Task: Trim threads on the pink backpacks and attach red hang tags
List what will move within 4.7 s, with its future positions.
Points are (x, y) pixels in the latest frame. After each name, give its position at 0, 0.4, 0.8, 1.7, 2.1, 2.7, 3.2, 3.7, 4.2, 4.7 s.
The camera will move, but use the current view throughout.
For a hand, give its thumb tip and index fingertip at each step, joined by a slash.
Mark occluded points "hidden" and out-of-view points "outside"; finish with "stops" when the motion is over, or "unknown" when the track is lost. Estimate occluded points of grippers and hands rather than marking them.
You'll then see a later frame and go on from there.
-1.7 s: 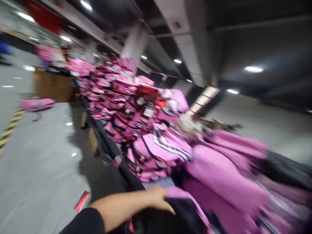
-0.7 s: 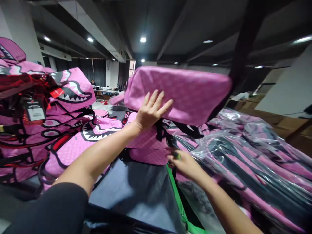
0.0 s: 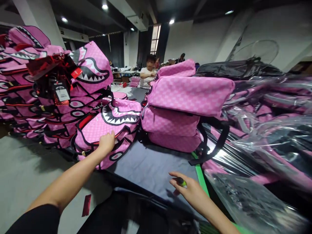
pink checkered backpack: (108, 129) (82, 106) (158, 216) (154, 214) (159, 208) (148, 187) (148, 181) stops
green thread trimmer: (181, 182) (167, 187) (185, 207) outside (186, 222) (211, 208) (206, 203) (203, 199) (203, 197) (205, 197)
left hand: (115, 139)/(112, 133) (58, 93)/(59, 96) (102, 184)/(105, 179) (180, 193)/(182, 181) (176, 172)/(170, 160) (176, 184)/(177, 180) (176, 184)/(174, 187) stops
right hand: (170, 181)/(167, 177) (155, 186)/(153, 178) (199, 227)/(196, 222) outside/(207, 223) (194, 208)/(176, 201) (200, 193)/(196, 198) (192, 189)/(191, 196) (192, 187)/(191, 195) stops

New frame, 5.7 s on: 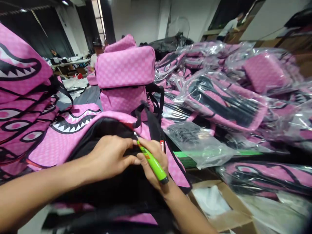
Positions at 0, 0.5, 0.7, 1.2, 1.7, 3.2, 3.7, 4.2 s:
pink checkered backpack: (122, 172) (121, 179) (125, 182) (125, 180) (121, 177) (124, 172) stops
green thread trimmer: (153, 162) (126, 168) (131, 171) (135, 159) (131, 157) stops
left hand: (137, 157)/(129, 152) (114, 150)/(120, 135) (121, 157)/(125, 134) (126, 154)/(130, 135) (123, 153)/(127, 135) (121, 149)/(126, 136) (121, 147)/(126, 136) (120, 146)/(126, 136)
right hand: (139, 153)/(139, 140) (119, 165)/(116, 157) (123, 170)/(122, 160) (128, 159)/(127, 159) (128, 160)/(125, 157) (129, 158)/(124, 159) (124, 156)/(125, 157) (125, 154)/(126, 159)

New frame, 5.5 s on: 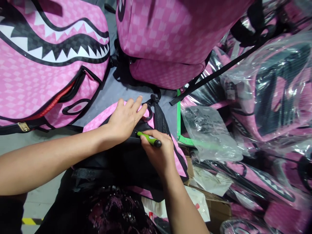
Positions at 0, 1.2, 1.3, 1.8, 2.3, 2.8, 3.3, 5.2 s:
pink checkered backpack: (132, 153) (140, 161) (141, 159) (136, 157) (132, 155) (129, 156) (130, 154) (128, 153)
green thread trimmer: (149, 138) (128, 147) (129, 146) (119, 140) (118, 140) (118, 140) (116, 139) hidden
left hand: (133, 120)/(145, 105) (106, 129)/(128, 103) (105, 129)/(127, 104) (99, 127)/(116, 98) (99, 125)/(116, 99) (100, 124)/(117, 99) (100, 124)/(116, 99) (106, 117)/(119, 97)
right hand: (142, 136)/(140, 137) (122, 146)/(121, 144) (124, 145)/(123, 143) (112, 139)/(111, 136) (111, 140)/(107, 135) (112, 138)/(108, 134) (111, 138)/(109, 134) (220, 149)/(218, 153)

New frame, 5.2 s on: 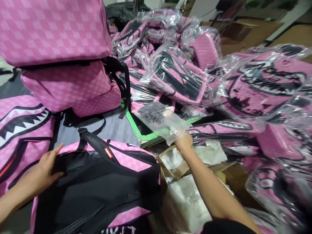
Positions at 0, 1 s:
pink checkered backpack: (97, 185) (87, 192)
left hand: (62, 165)/(64, 144) (62, 175)/(53, 152)
right hand: (170, 131)/(173, 135) (91, 163)/(85, 167)

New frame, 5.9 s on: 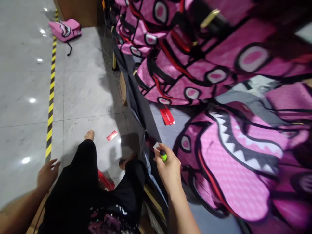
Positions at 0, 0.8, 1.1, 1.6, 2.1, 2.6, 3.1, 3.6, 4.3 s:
green thread trimmer: (163, 155) (118, 131) (117, 135) (113, 132) (114, 133) (116, 134) (193, 132) (174, 113) (170, 116)
glossy dark red hang tag: (112, 135) (112, 135) (112, 135) (109, 135) (109, 132) (108, 127) (132, 131) (154, 114) (165, 112)
glossy dark red hang tag: (152, 144) (113, 135) (112, 137) (109, 135) hidden hidden hidden hidden hidden
small bright red hang tag: (167, 116) (167, 116) (167, 116) (167, 116) (167, 116) (167, 116) (167, 116) (167, 110) (165, 109)
right hand: (155, 150)/(155, 145) (115, 134)/(119, 131) (115, 136)/(119, 135) (114, 134)/(112, 133) unknown

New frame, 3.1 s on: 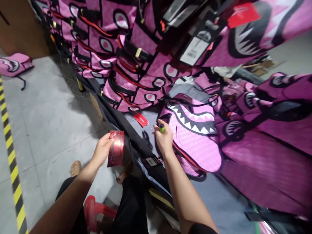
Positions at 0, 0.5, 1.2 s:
green thread trimmer: (161, 128) (145, 118) (143, 121)
glossy dark red hang tag: (116, 148) (129, 125) (137, 121)
left hand: (117, 138)/(118, 134) (130, 119)/(129, 116) (137, 120)/(138, 113)
right hand: (155, 125)/(156, 120) (143, 119)/(139, 118) (143, 122)/(141, 121)

